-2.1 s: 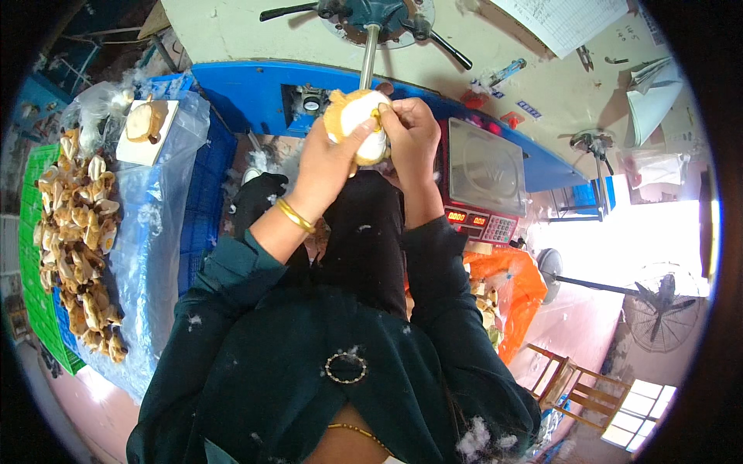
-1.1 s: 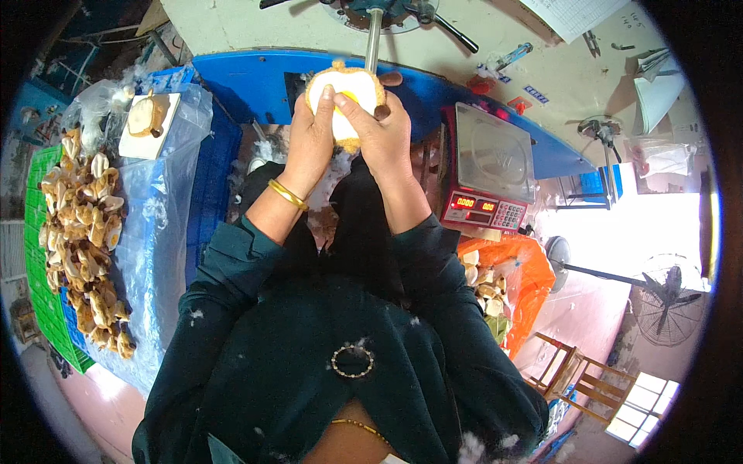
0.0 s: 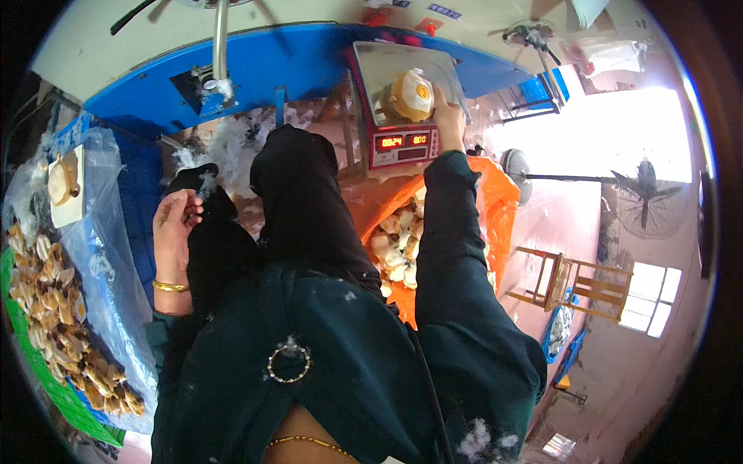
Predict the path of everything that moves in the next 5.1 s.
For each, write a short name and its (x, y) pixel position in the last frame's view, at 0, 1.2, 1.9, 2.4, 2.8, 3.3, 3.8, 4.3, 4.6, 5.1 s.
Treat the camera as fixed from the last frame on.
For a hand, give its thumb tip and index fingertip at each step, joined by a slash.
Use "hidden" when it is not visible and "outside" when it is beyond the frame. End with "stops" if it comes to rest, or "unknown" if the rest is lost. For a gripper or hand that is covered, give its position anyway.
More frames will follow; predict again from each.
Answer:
egg toast plush toy: hidden (56, 249) (169, 184) (205, 183) (234, 184) (242, 54) (240, 54) (228, 50) (234, 64) (256, 83)
left hand: (180, 193)/(192, 193) (57, 252)/(54, 253) (134, 183)/(144, 174) (167, 182)/(184, 164) (197, 177)/(201, 150) (201, 58)/(199, 56) (222, 42)/(236, 43) (193, 36)/(198, 47) (203, 47)/(200, 67) (258, 80)/(234, 77)
right hand: (433, 88)/(444, 109) (368, 134)/(367, 123) (173, 183)/(170, 154) (213, 190)/(220, 173) (230, 166)/(232, 158) (251, 35)/(238, 37) (280, 2)/(252, 25) (246, 21)/(254, 29) (252, 31)/(253, 41) (268, 37)/(262, 43)

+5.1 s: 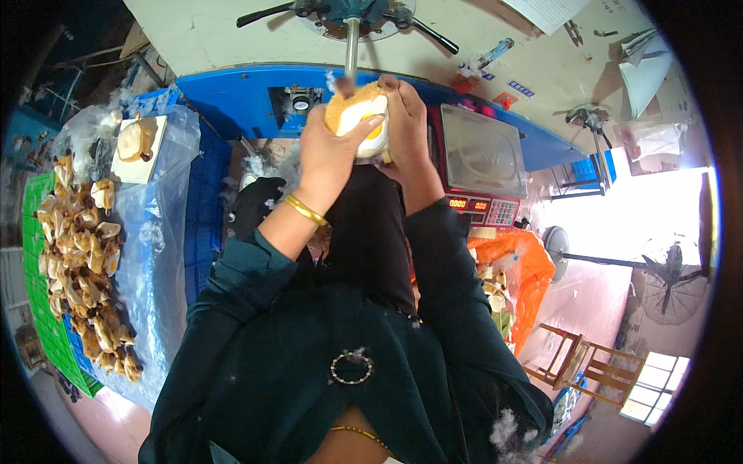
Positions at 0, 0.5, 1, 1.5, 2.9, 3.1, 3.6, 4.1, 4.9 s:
egg toast plush toy: (359, 119) (329, 108) (420, 147) (487, 172) hidden hidden hidden hidden hidden
egg toast plush toy: hidden hidden hidden hidden (138, 184) (233, 192) (312, 193) (320, 218) (342, 155)
left hand: (370, 120)/(345, 109) (316, 88)/(316, 97) (276, 159)/(287, 160) (278, 186)/(288, 194) (118, 190)/(119, 184) (216, 167)/(222, 173) (299, 188)/(302, 174) (314, 195)/(315, 185) (330, 129)/(337, 125)
right hand: (384, 84)/(375, 86) (327, 97)/(358, 91) (428, 142)/(443, 136) (515, 204)/(511, 222) (425, 193)/(425, 186) (304, 185)/(302, 174) (329, 191)/(325, 177) (336, 202)/(336, 182) (367, 129)/(363, 127)

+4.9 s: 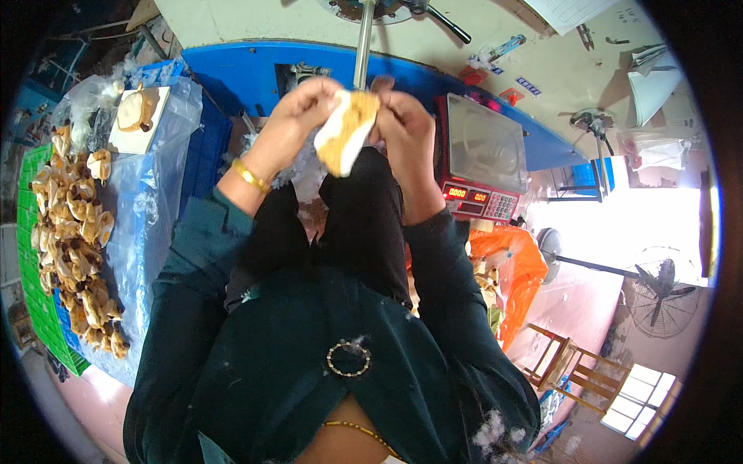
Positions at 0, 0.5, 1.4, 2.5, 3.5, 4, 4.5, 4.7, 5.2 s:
egg toast plush toy: (346, 131) (371, 60) (336, 76) (412, 134) (476, 152) hidden hidden hidden hidden
egg toast plush toy: hidden hidden hidden hidden hidden (98, 221) (145, 166) (236, 155) (313, 195)
left hand: (337, 104)/(343, 101) (391, 85)/(357, 58) (329, 57)/(333, 62) (312, 144)/(323, 137) (288, 183)/(294, 183) (102, 227)/(86, 229) (123, 180)/(127, 174) (202, 159)/(207, 149) (305, 183)/(309, 163)
right hand: (373, 107)/(369, 105) (384, 41)/(374, 50) (368, 64)/(373, 64) (417, 134)/(426, 134) (465, 160)/(482, 157) (503, 254)/(505, 251) (383, 163)/(384, 153) (287, 159)/(286, 135) (336, 170)/(333, 155)

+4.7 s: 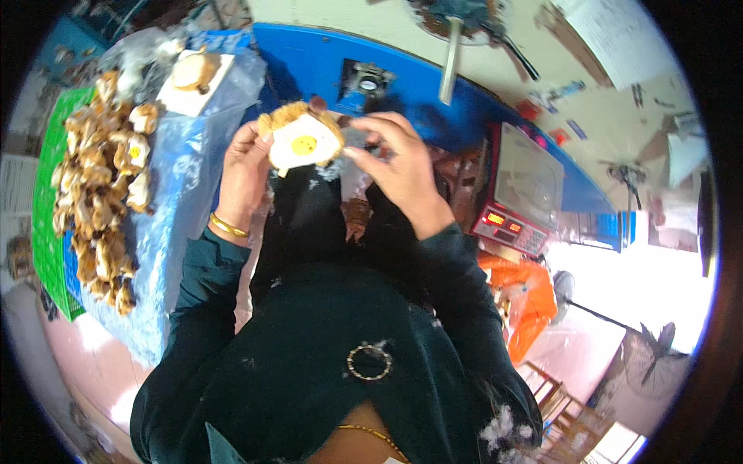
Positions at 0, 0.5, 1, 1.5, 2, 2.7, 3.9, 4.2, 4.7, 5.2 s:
egg toast plush toy: (302, 138) (377, 195) (397, 200) (395, 181) (436, 88) (433, 100) (411, 100) (407, 120) (519, 192) (520, 192)
left hand: (266, 133)/(273, 125) (372, 181)/(381, 163) (391, 188)/(398, 171) (406, 163)/(411, 148) (423, 71)/(425, 69) (453, 118)/(432, 101) (414, 104)/(401, 84) (413, 137)/(405, 108) (362, 163)/(368, 165) (362, 174)/(367, 176)
right hand: (357, 154)/(360, 131) (401, 175)/(403, 161) (398, 180)/(408, 169) (425, 175)/(428, 165) (458, 85)/(453, 87) (455, 88)/(458, 88) (414, 97)/(421, 94) (412, 124)/(422, 116) (530, 197)/(531, 213) (528, 190)/(531, 211)

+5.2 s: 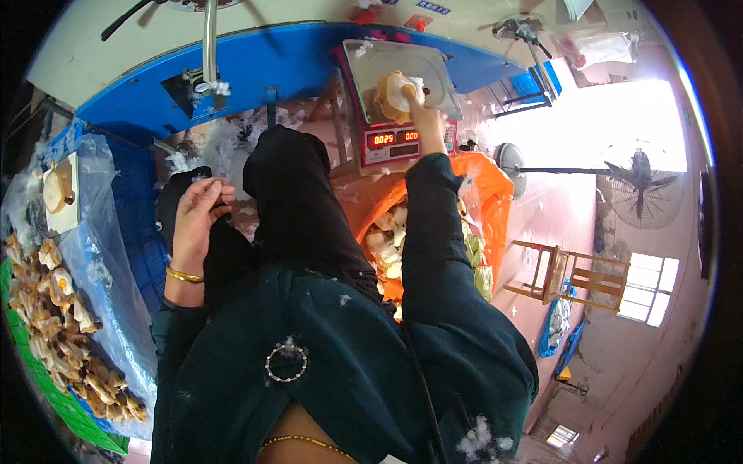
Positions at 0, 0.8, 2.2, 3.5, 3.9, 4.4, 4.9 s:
egg toast plush toy: (399, 97) (357, 148) hidden hidden hidden hidden hidden
egg toast plush toy: (84, 316) (84, 316) (221, 194) (260, 148) (234, 75) (227, 72) (213, 79)
left hand: (214, 186)/(222, 183) (205, 192)/(198, 188) (201, 194)/(199, 185) (216, 135)/(225, 134) (215, 64)/(209, 65) (240, 75)/(216, 77) (196, 73)/(204, 71)
right hand: (405, 92)/(423, 110) (371, 164)/(372, 140) (217, 185)/(211, 167) (261, 121)/(252, 113) (241, 38)/(237, 41) (227, 35)/(232, 26) (231, 44)/(236, 40)

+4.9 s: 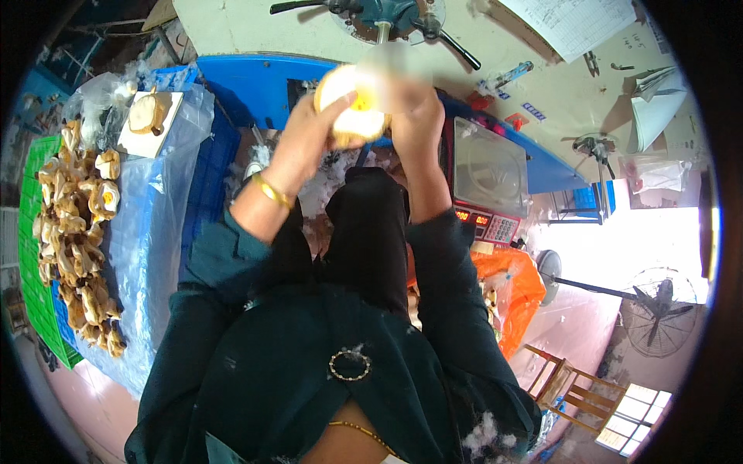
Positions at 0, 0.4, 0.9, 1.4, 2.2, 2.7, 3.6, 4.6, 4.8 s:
egg toast plush toy: (353, 104) (351, 103) (347, 116) (467, 168) (478, 178) (369, 203) (369, 218) hidden hidden
egg toast plush toy: (107, 198) (107, 198) (107, 198) (107, 198) (107, 198) (107, 198) (107, 198) (158, 165) (238, 166)
left hand: (355, 95)/(352, 94) (364, 100)/(356, 88) (351, 117)/(347, 95) (309, 175)/(316, 162) (315, 204)/(319, 201) (364, 223)/(367, 181) (371, 204)/(374, 197) (145, 174)/(148, 167) (223, 169)/(223, 154)
right hand: (385, 84)/(388, 83) (373, 81)/(386, 86) (348, 106)/(362, 104) (466, 158)/(472, 161) (483, 173)/(496, 196) (363, 223)/(386, 184) (370, 225)/(380, 177) (338, 193)/(338, 180) (272, 175)/(278, 153)

